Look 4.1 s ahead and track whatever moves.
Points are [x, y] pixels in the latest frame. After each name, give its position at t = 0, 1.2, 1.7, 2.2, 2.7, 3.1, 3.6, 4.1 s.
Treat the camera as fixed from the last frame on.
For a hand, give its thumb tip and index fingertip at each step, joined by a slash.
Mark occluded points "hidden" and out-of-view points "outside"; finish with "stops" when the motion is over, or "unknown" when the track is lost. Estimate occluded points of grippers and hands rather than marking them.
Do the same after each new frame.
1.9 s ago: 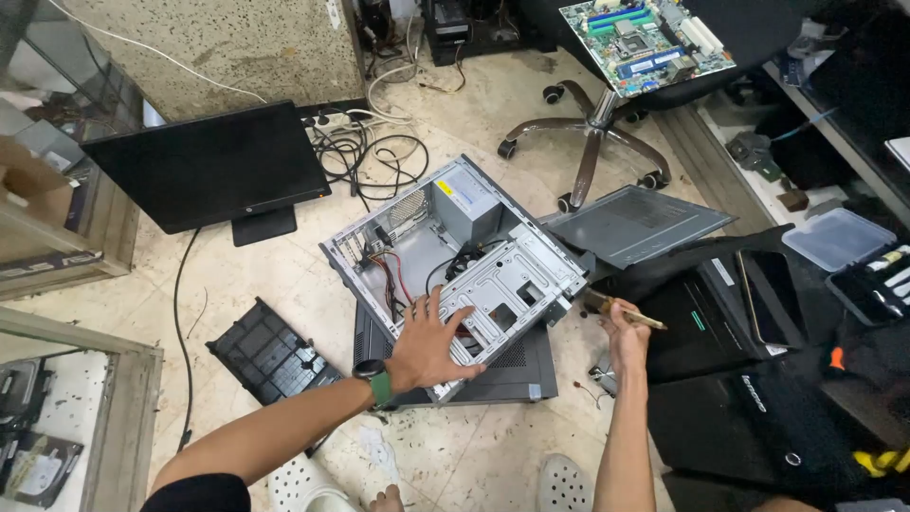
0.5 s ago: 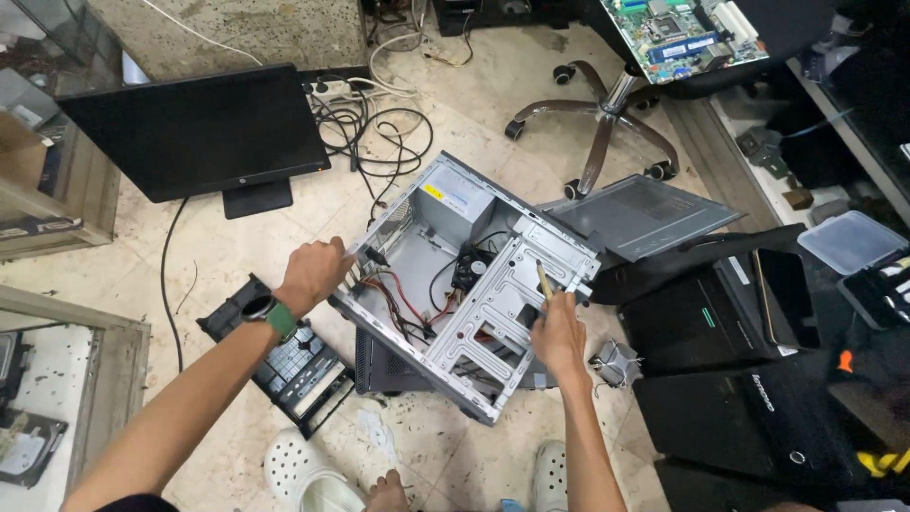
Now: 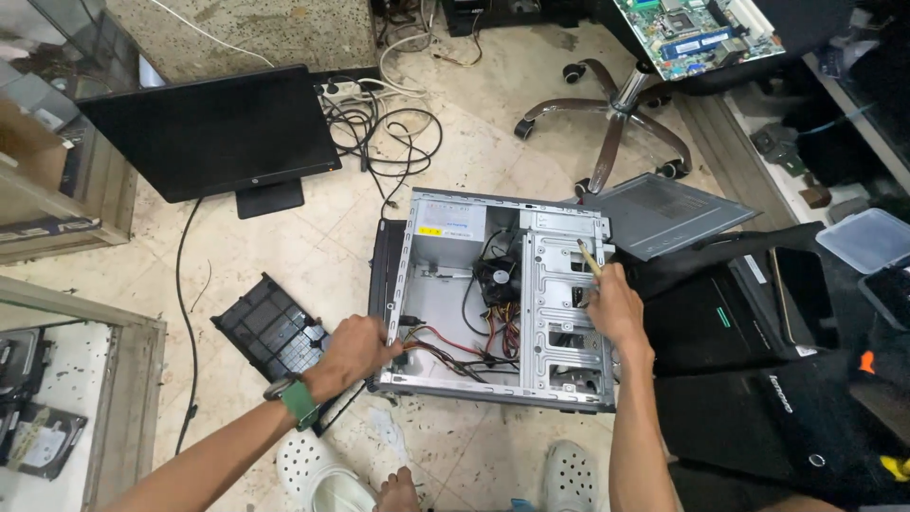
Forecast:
small wooden-handled brush: [591, 263] [430, 305] [430, 305] [425, 318] [432, 304] [432, 315] [427, 296] [428, 300]
left hand: [403, 350]/[379, 362] [410, 336]/[395, 317] stops
right hand: [595, 298]/[595, 289] [421, 301]/[412, 297] [428, 305]/[421, 298] [421, 317]/[421, 332] [432, 297]/[437, 316] [429, 311]/[435, 329] [424, 294]/[417, 296] [428, 295]/[421, 310]

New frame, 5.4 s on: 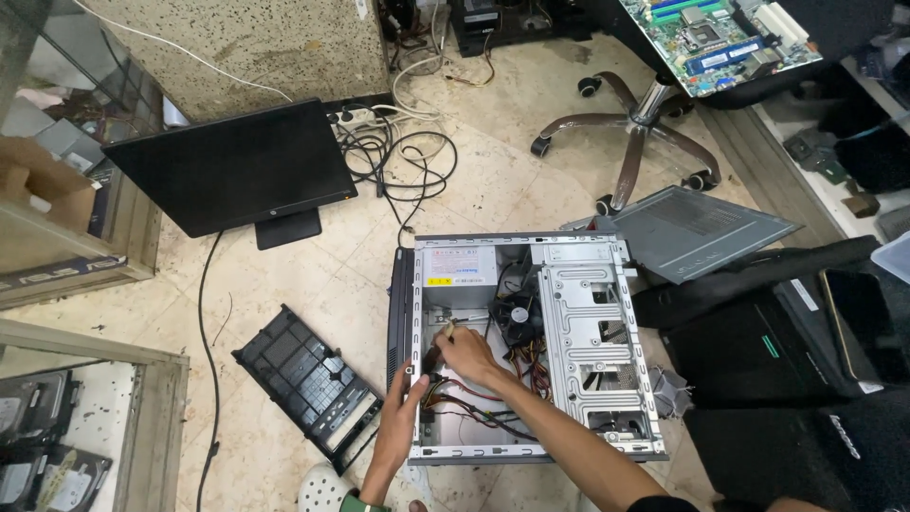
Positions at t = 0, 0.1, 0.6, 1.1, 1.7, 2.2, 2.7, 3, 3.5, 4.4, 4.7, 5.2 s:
right hand: [439, 340]/[440, 359] [437, 333]/[430, 347] [440, 340]/[438, 362] [444, 332]/[440, 350] [436, 335]/[436, 358] [440, 334]/[433, 349] [436, 347]/[439, 363] [436, 350]/[441, 369] [436, 345]/[440, 366] [433, 351]/[440, 372] [442, 337]/[443, 359] [434, 342]/[426, 344]

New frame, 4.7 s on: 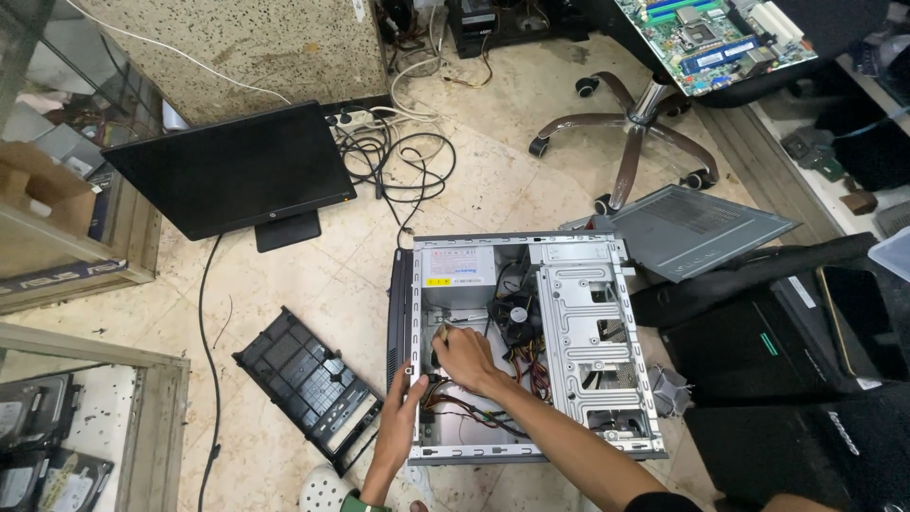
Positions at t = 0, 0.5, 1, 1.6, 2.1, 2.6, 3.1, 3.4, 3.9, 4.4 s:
right hand: [441, 337]/[443, 360] [433, 343]/[426, 345] [437, 347]/[443, 369] [431, 354]/[434, 373] [433, 349]/[437, 367] [436, 340]/[431, 357] [437, 343]/[430, 354] [437, 344]/[430, 354] [433, 351]/[432, 369] [435, 346]/[435, 363]

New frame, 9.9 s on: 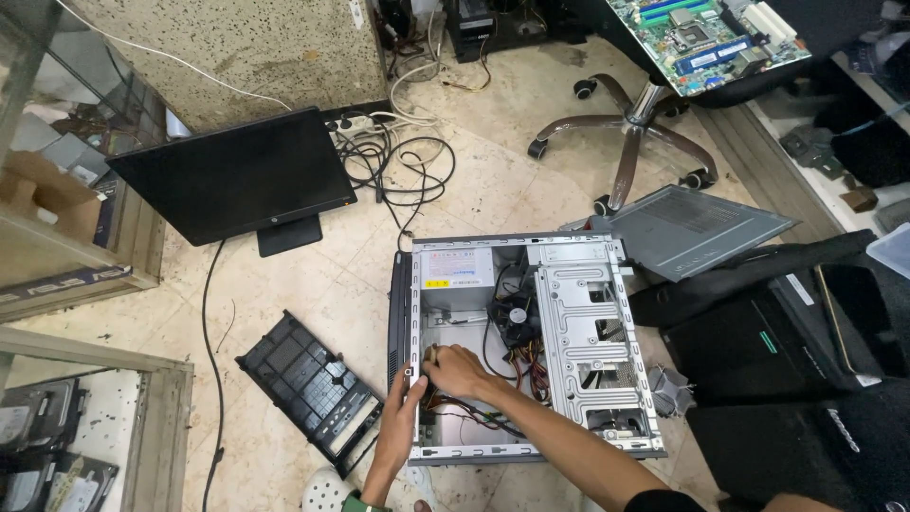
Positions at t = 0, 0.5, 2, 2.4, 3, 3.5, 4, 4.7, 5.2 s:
right hand: [426, 366]/[430, 382] [434, 348]/[429, 360] [426, 366]/[434, 386] [428, 362]/[421, 368] [430, 357]/[425, 365] [430, 359]/[425, 365] [431, 358]/[423, 362] stops

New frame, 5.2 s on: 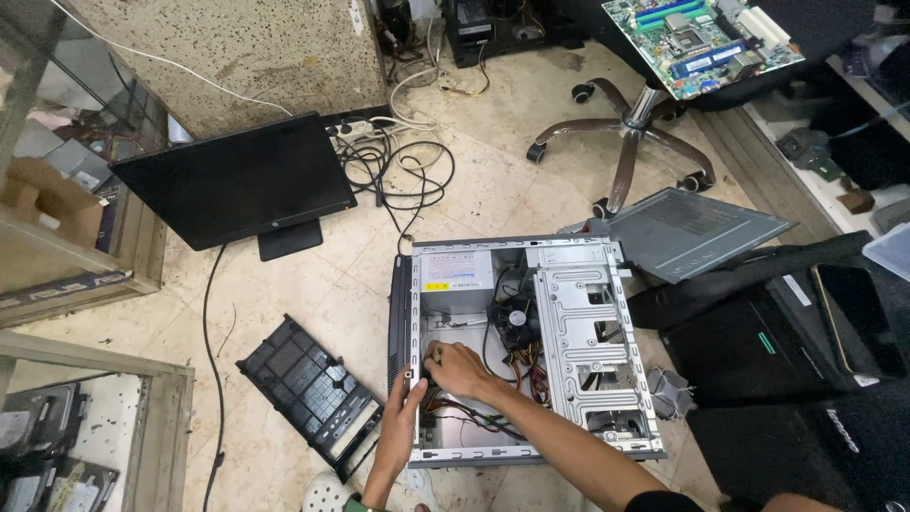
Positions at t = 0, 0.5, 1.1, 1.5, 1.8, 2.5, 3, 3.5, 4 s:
left hand: [423, 380]/[406, 361] [423, 380]/[408, 361] [422, 379]/[406, 361] [421, 379]/[407, 361] [422, 379]/[406, 360] [428, 381]/[401, 346] [433, 386]/[426, 347] [420, 399]/[393, 350] outside/[355, 464]
right hand: [429, 361]/[422, 358] [431, 357]/[424, 358] [428, 363]/[422, 363] [429, 362]/[421, 362] [428, 363]/[420, 363] [426, 368]/[422, 354] [419, 372]/[433, 380] [420, 383]/[434, 384] [412, 375]/[428, 377]

